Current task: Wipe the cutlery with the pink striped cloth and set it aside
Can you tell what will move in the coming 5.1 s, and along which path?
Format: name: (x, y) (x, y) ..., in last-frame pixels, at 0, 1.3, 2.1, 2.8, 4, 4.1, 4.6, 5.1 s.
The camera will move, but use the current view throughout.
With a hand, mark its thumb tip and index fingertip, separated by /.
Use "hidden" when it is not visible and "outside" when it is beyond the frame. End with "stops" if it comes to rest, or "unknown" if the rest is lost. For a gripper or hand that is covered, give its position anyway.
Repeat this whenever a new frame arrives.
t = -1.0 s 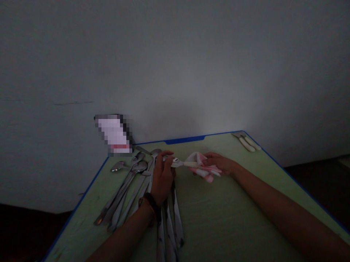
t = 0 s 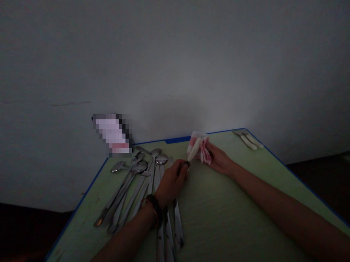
pink striped cloth: (201, 148) (192, 153) (193, 153) (200, 149) stops
white-handled fork: (191, 155) (194, 152) (195, 153) (195, 158) stops
left hand: (188, 167)/(189, 169) (192, 172)/(192, 181) (191, 168)/(189, 185) (192, 173)/(188, 186) (196, 179)/(194, 183) (195, 180)/(194, 183) (194, 180)/(195, 183) (193, 178)/(194, 185)
right hand: (205, 141)/(197, 143) (189, 164)/(190, 163) (194, 155)/(196, 165) (203, 145)/(196, 153) (202, 147)/(199, 149) (202, 147)/(198, 149) (201, 147)/(198, 150) (201, 148)/(198, 152)

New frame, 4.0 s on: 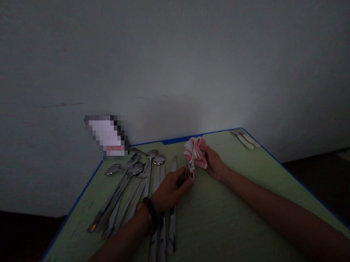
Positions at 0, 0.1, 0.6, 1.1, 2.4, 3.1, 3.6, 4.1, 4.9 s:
pink striped cloth: (196, 151) (196, 151) (196, 151) (195, 150) (189, 156) (190, 157) (196, 153) (198, 152) (199, 152)
white-handled fork: (192, 162) (192, 162) (193, 162) (192, 161) (193, 154) (193, 154) (195, 166) (194, 164) (191, 162)
left hand: (193, 180)/(191, 184) (193, 181)/(191, 184) (192, 181)/(192, 184) (191, 179)/(192, 185) (190, 175)/(189, 187) (190, 174)/(188, 185) (193, 181)/(190, 191) (191, 175)/(190, 189) (189, 169)/(190, 166)
right hand: (199, 147)/(196, 149) (199, 147)/(196, 149) (198, 147)/(196, 150) (198, 148)/(196, 152) (188, 165)/(187, 156) (189, 158)/(189, 156) (193, 154)/(192, 153) (198, 145)/(194, 148) (198, 148)/(193, 148)

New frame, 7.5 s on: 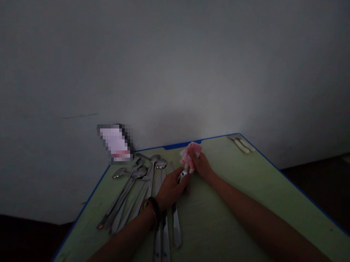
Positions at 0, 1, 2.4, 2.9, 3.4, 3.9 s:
white-handled fork: (186, 170) (184, 169) (184, 165) (185, 158) (189, 160) (188, 161)
left hand: (190, 174)/(190, 180) (190, 175)/(190, 177) (183, 168)/(186, 180) (186, 171)/(187, 183) (188, 175)/(187, 189) (186, 171)/(187, 182)
right hand: (190, 150)/(188, 160) (188, 152)/(187, 160) (188, 155)/(184, 156) (183, 164)/(180, 159) (197, 143)/(193, 143) (196, 148)/(196, 145)

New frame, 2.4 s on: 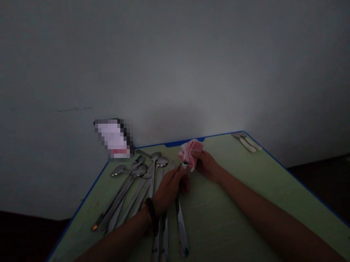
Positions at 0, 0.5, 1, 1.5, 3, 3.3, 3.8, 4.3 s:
pink striped cloth: (190, 154) (187, 158) (197, 150) (197, 152) (190, 154) stops
white-handled fork: (186, 164) (187, 157) (192, 159) (191, 160) (187, 165) stops
left hand: (185, 167)/(188, 180) (188, 171)/(190, 183) (191, 175)/(190, 190) (189, 171)/(190, 183) (190, 172)/(193, 181) (191, 172)/(193, 181) (191, 173)/(192, 183) (190, 175)/(191, 185)
right hand: (190, 154)/(186, 154) (185, 163)/(181, 158) (200, 141)/(196, 141) (199, 146)/(199, 143) (189, 151)/(186, 153) (189, 153)/(185, 153) (191, 149)/(185, 154) (191, 148)/(184, 153)

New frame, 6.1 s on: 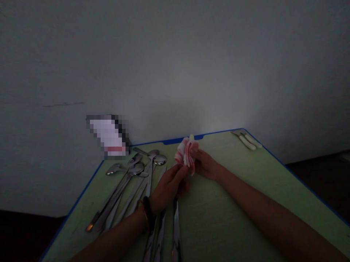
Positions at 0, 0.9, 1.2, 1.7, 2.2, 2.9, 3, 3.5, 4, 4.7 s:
white-handled fork: (187, 158) (187, 167) (187, 167) (183, 164) (185, 163) (183, 163) (182, 163) (183, 159) (185, 160) (186, 163)
left hand: (187, 168)/(189, 176) (194, 174)/(190, 188) (191, 174)/(192, 187) (184, 168)/(190, 182) (186, 168)/(190, 183) (186, 173)/(188, 186) (186, 171)/(186, 186) (185, 168)/(188, 181) (187, 170)/(186, 188) (188, 171)/(187, 190)
right hand: (190, 150)/(184, 154) (191, 144)/(185, 149) (191, 144)/(184, 153) (192, 144)/(185, 152) (192, 143)/(184, 150) (191, 147)/(183, 147) (189, 150)/(184, 150) (185, 157)/(183, 153) (191, 147)/(187, 148) (191, 147)/(186, 147)

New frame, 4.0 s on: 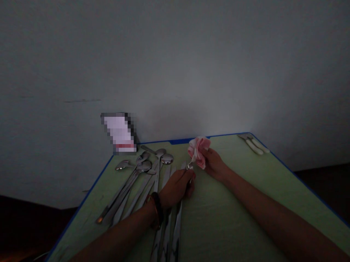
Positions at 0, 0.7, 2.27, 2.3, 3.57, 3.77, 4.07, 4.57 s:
left hand: (195, 170)/(193, 187) (196, 170)/(194, 189) (194, 169)/(195, 154) (194, 169)/(194, 154) (203, 177)/(197, 168) (202, 176)/(201, 180) (198, 174)/(198, 182) (201, 175)/(201, 186)
right hand: (200, 147)/(195, 148) (199, 147)/(194, 147) (205, 140)/(196, 146) (205, 141)/(197, 146) (202, 142)/(196, 147) (202, 142)/(196, 145) (206, 139)/(200, 142) (199, 145)/(195, 148)

